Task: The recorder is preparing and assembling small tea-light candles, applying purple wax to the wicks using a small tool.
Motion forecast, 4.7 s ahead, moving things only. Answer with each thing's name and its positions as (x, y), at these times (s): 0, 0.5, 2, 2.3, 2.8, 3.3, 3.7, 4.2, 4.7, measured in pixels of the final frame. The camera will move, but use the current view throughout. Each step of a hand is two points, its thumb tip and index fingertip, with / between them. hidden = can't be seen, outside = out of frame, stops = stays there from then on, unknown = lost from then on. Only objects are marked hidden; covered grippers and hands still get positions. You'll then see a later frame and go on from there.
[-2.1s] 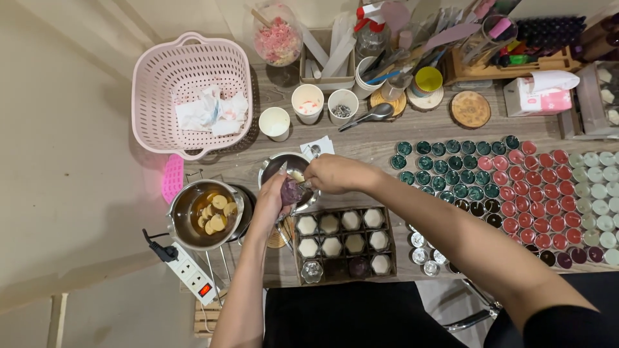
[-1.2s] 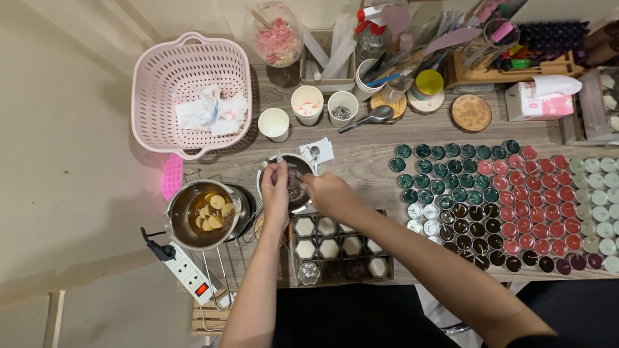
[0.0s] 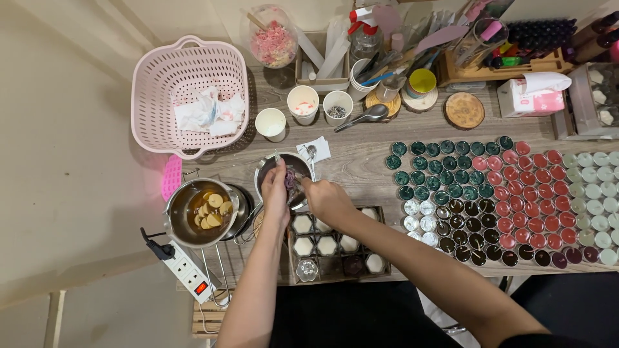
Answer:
left hand: (279, 162)/(286, 171) (293, 164)/(275, 167) (270, 156)/(280, 164) (277, 163)/(285, 173) (282, 168)/(292, 174) (280, 170)/(293, 175) (281, 169)/(293, 176) (286, 165)/(285, 168) (281, 157)/(285, 168)
right hand: (305, 189)/(305, 185) (314, 191)/(314, 187) (311, 182)/(307, 182) (313, 176)/(312, 178) (313, 178)/(311, 183) (309, 185)/(308, 186) (311, 185)/(311, 186) (311, 183)/(308, 184) (302, 185)/(304, 186)

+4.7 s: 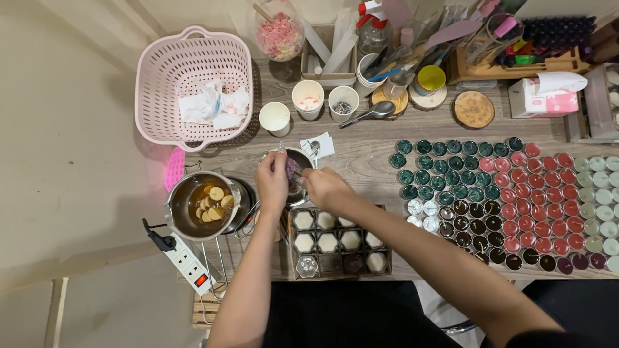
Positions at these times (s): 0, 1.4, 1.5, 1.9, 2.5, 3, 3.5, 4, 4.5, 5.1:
small gold metal spoon: (300, 174) (310, 169) (311, 168) (298, 173) (299, 168) (301, 169) (297, 166) (300, 170) (307, 169) (300, 170)
left hand: (281, 152)/(286, 163) (264, 153)/(273, 157) (263, 152)/(279, 161) (268, 156)/(285, 161) (273, 160)/(287, 171) (279, 160)/(293, 170) (282, 153)/(282, 161) (272, 153)/(276, 158) (289, 163)/(275, 159) (258, 153)/(275, 158)
right hand: (303, 180)/(305, 182) (318, 177)/(319, 174) (318, 176)/(318, 174) (314, 194)/(310, 189) (317, 179)/(312, 178) (309, 168)/(307, 170) (302, 172)/(304, 177) (306, 173)/(302, 170) (315, 175)/(318, 173) (311, 179)/(308, 176)

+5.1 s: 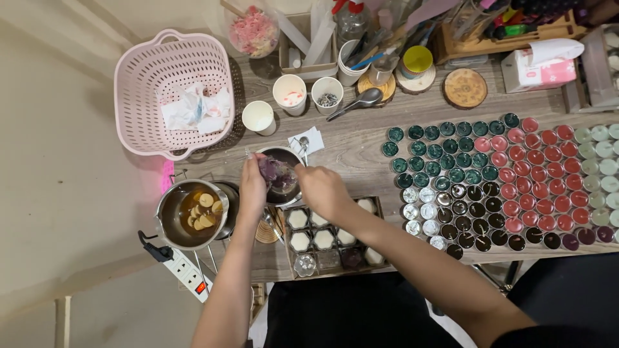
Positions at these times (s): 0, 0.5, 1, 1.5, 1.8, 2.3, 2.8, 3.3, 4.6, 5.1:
small hexagonal glass candle holder: (274, 171) (278, 175) (269, 170) (271, 174) (273, 176) (276, 177) (267, 179) (271, 180) (268, 175) (262, 182)
small gold metal spoon: (292, 169) (292, 169) (303, 168) (285, 180) (287, 179) (293, 182) (299, 184) (283, 190) (295, 186) (309, 194)
left hand: (249, 155)/(267, 159) (258, 154)/(267, 163) (249, 153)/(256, 155) (250, 162)/(271, 163) (251, 166)/(258, 168) (265, 165)/(264, 168) (254, 170)/(255, 165) (257, 174)/(260, 164) (278, 173)/(257, 163) (243, 177)/(259, 170)
right hand: (304, 178)/(301, 174) (299, 170)/(295, 170) (308, 173)/(310, 172) (294, 189)/(291, 185) (308, 192)/(294, 184) (305, 198)/(297, 187) (313, 188)/(312, 188) (290, 193)/(287, 190) (305, 195)/(305, 195) (313, 197)/(314, 198)

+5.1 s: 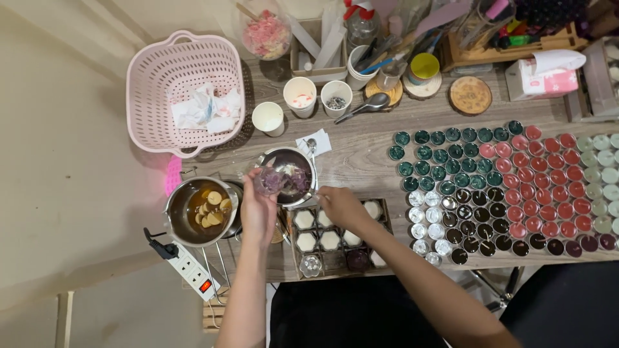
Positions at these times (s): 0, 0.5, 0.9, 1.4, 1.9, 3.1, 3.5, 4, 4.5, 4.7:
small gold metal spoon: (313, 194) (299, 195) (291, 192) (296, 189) (302, 184) (294, 196) (292, 193) (304, 183) (291, 198) (289, 198)
left hand: (249, 176)/(265, 170) (257, 176)/(266, 167) (271, 177)/(271, 171) (279, 176)/(263, 168) (243, 175)/(257, 165) (258, 181)/(280, 192) (259, 179)/(277, 191) (253, 180)/(274, 178) (266, 183)/(270, 170) (268, 183)/(265, 167)
right hand: (317, 198)/(318, 199) (305, 197)/(308, 203) (299, 197)/(296, 195) (308, 201)/(306, 197) (312, 191)/(314, 196) (297, 197)/(303, 198) (310, 196)/(307, 197) (311, 188)/(318, 192) (297, 202)/(301, 207) (293, 201)/(297, 206)

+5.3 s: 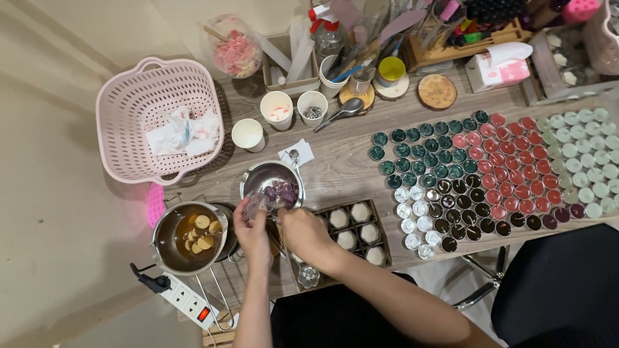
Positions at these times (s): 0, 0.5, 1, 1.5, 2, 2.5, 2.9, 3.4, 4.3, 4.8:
small hexagonal glass candle holder: (258, 206) (259, 205) (254, 204) (254, 212) (271, 212) (262, 206) (261, 201) (271, 204) (254, 205) (255, 208)
small gold metal spoon: (274, 217) (274, 215) (286, 201) (292, 206) (284, 212) (277, 214) (275, 206) (281, 207) (283, 205) (287, 209)
left hand: (262, 210)/(249, 198) (263, 205)/(248, 197) (251, 209)/(245, 197) (233, 214)/(254, 200) (251, 207)/(265, 197) (244, 198)/(249, 189) (245, 194)/(255, 185) (254, 197)/(260, 187) (249, 201)/(245, 192) (235, 206)/(252, 198)
right hand: (287, 225)/(285, 220) (290, 228)/(285, 215) (300, 206)/(300, 206) (302, 207)/(303, 204) (296, 221)/(296, 222) (288, 219)/(292, 219) (290, 218)/(291, 219) (292, 215)/(298, 220) (290, 208)/(295, 214) (293, 213)/(294, 213)

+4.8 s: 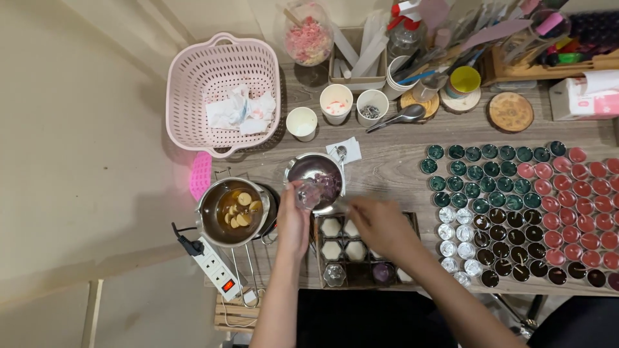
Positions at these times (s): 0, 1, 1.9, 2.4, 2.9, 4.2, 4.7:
small hexagonal glass candle holder: (307, 194) (310, 197) (304, 226) (366, 288) hidden (369, 284) (369, 284)
small gold metal spoon: (341, 203) (327, 203) (343, 204) (358, 207) (397, 227) (439, 264) (407, 243)
hexagonal glass holder with purple wax: (382, 273) (382, 273) (382, 273) (382, 273) (382, 273) (388, 276) (331, 256)
left hand: (289, 188)/(305, 183) (297, 186)/(295, 182) (301, 227)/(298, 217) (361, 289)/(363, 277) (396, 304)/(381, 276) (403, 301)/(382, 283) (329, 281)/(329, 259)
right hand: (348, 208)/(347, 208) (336, 212)/(339, 216) (353, 212)/(356, 210) (367, 216)/(372, 215) (406, 235)/(408, 229) (450, 276)/(450, 264) (416, 258)/(414, 248)

